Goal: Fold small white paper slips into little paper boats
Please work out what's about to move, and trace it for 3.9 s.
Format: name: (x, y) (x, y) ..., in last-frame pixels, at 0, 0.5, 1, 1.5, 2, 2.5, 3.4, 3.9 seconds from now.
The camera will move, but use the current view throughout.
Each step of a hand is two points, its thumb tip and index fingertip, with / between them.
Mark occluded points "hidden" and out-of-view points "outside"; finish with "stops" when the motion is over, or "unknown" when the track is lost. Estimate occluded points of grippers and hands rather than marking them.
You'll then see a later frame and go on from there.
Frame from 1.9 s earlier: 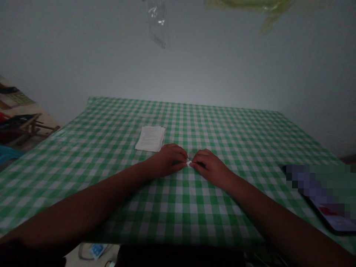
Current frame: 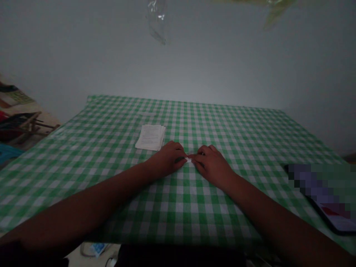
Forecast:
small folded white paper boat: (189, 159) (188, 159) (188, 158) (190, 159) (191, 158) (191, 158) (190, 155) (192, 152)
left hand: (186, 161)/(188, 159) (187, 160)/(188, 158) (183, 162)/(187, 159) (186, 161)/(187, 158) (187, 160)/(187, 158) (187, 160)/(187, 158) (186, 158)/(189, 150) (188, 155)/(188, 155)
right hand: (194, 161)/(188, 158) (189, 159)/(189, 155) (190, 158)/(189, 155) (193, 157)/(197, 147) (202, 154)/(195, 153) (197, 159)/(195, 163) (198, 160)/(196, 162) (200, 157)/(198, 158)

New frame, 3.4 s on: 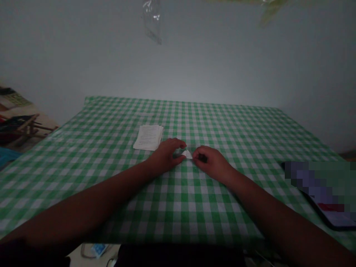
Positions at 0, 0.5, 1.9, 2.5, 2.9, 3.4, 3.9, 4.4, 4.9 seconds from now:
left hand: (184, 158)/(186, 150) (186, 155)/(185, 155) (188, 158)/(188, 157) (185, 157)/(186, 158) (185, 157)/(187, 158) (185, 157)/(187, 158) (187, 153)/(183, 151) (188, 155)/(185, 153) (182, 156)/(183, 157)
right hand: (195, 160)/(194, 161) (197, 156)/(195, 157) (194, 159)/(197, 159) (193, 160)/(198, 155) (192, 158)/(193, 155) (192, 158)/(192, 155) (196, 154)/(195, 155) (194, 155)/(194, 158) (196, 162)/(187, 159)

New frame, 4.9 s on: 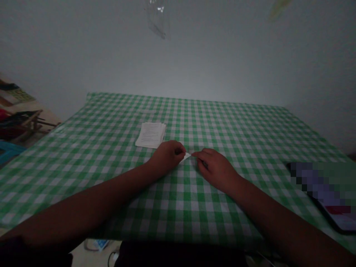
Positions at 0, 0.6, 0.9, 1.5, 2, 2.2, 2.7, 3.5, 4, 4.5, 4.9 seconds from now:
small folded white paper boat: (186, 156) (184, 157) (185, 156) (186, 158) (186, 157) (187, 157) (187, 157) (188, 157) (186, 156) (190, 149) (194, 155)
left hand: (185, 155)/(186, 156) (184, 155)/(186, 156) (183, 159)/(186, 157) (185, 158)/(188, 159) (183, 158)/(186, 158) (184, 158)/(186, 157) (183, 159)/(186, 156) (183, 162)/(186, 157) (188, 166)/(186, 156) (191, 153)/(189, 145) (195, 157)/(196, 153)
right hand: (199, 161)/(190, 158) (194, 166)/(186, 155) (197, 164)/(190, 155) (197, 163)/(187, 155) (194, 167)/(187, 157) (192, 168)/(185, 159) (189, 170)/(185, 161) (194, 161)/(195, 152) (193, 165)/(196, 153) (197, 156)/(195, 150) (194, 157)/(195, 155)

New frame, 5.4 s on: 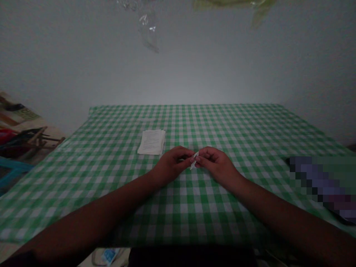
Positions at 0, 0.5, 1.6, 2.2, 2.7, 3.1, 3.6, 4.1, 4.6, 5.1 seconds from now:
small folded white paper boat: (195, 160) (198, 161) (194, 160) (196, 159) (197, 164) (196, 162) (192, 169) (193, 167) (194, 163) (196, 165)
left hand: (195, 161)/(197, 157) (196, 167)/(200, 160) (195, 159)/(196, 156) (195, 165)/(197, 162) (197, 165)/(198, 169) (195, 162)/(193, 167) (196, 162)/(193, 164) (195, 162)/(194, 159) (193, 159)/(185, 156) (197, 171)/(198, 159)
right hand: (195, 158)/(198, 157) (198, 162)/(199, 160) (192, 172)/(190, 154) (195, 164)/(195, 160) (196, 162)/(198, 164) (195, 160)/(195, 162) (193, 167)/(196, 171) (193, 169)/(196, 174) (191, 168)/(199, 176) (196, 159)/(201, 167)

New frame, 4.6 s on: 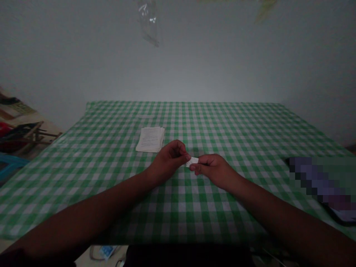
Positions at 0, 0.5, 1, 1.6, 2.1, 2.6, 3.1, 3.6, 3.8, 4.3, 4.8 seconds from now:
small folded white paper boat: (192, 162) (195, 164) (193, 157) (195, 164) (192, 163) (193, 166) (195, 153) (194, 156) stops
left hand: (192, 158)/(184, 155) (195, 170)/(197, 157) (196, 165)/(191, 160) (197, 163)/(193, 164) (195, 162)/(191, 165) (192, 161)/(192, 165) (186, 149)/(186, 155) (191, 163)/(193, 158) (191, 161)/(190, 159) (188, 158)/(185, 158) (192, 161)/(188, 160)
right hand: (190, 167)/(198, 175) (195, 158)/(200, 166) (194, 160)/(196, 166) (194, 159)/(200, 170) (194, 162)/(197, 170) (194, 163)/(196, 168) (199, 151)/(199, 153) (199, 153)/(199, 156) (201, 151)/(200, 155) (201, 152)/(201, 155) (195, 161)/(202, 157)

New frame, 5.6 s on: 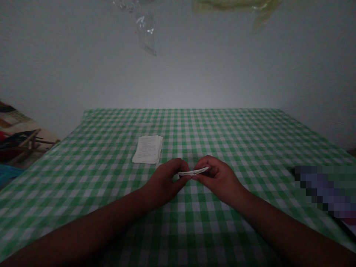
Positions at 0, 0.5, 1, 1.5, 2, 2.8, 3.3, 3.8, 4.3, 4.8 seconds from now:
small folded white paper boat: (194, 172) (194, 171) (194, 173) (191, 170) (194, 166) (197, 150) stops
flat white printed paper slip: (147, 149) (147, 149) (147, 149) (147, 149) (147, 149) (147, 149) (147, 149) (149, 146) (149, 145) (182, 170)
left hand: (189, 177)/(187, 175) (194, 176)/(190, 176) (190, 174)/(188, 179) (184, 172)/(189, 172) (176, 163)/(180, 162) (159, 156)/(163, 148) (157, 152)/(158, 153) (161, 153)/(159, 156) (157, 151)/(156, 156) (188, 177)/(183, 178)
right hand: (192, 177)/(197, 171) (197, 172)/(197, 166) (197, 171)/(194, 173) (198, 167)/(193, 165) (202, 161)/(200, 164) (204, 166)/(200, 163) (202, 167)/(199, 168) (201, 167)/(197, 169) (201, 167)/(197, 170) (196, 180)/(185, 167)

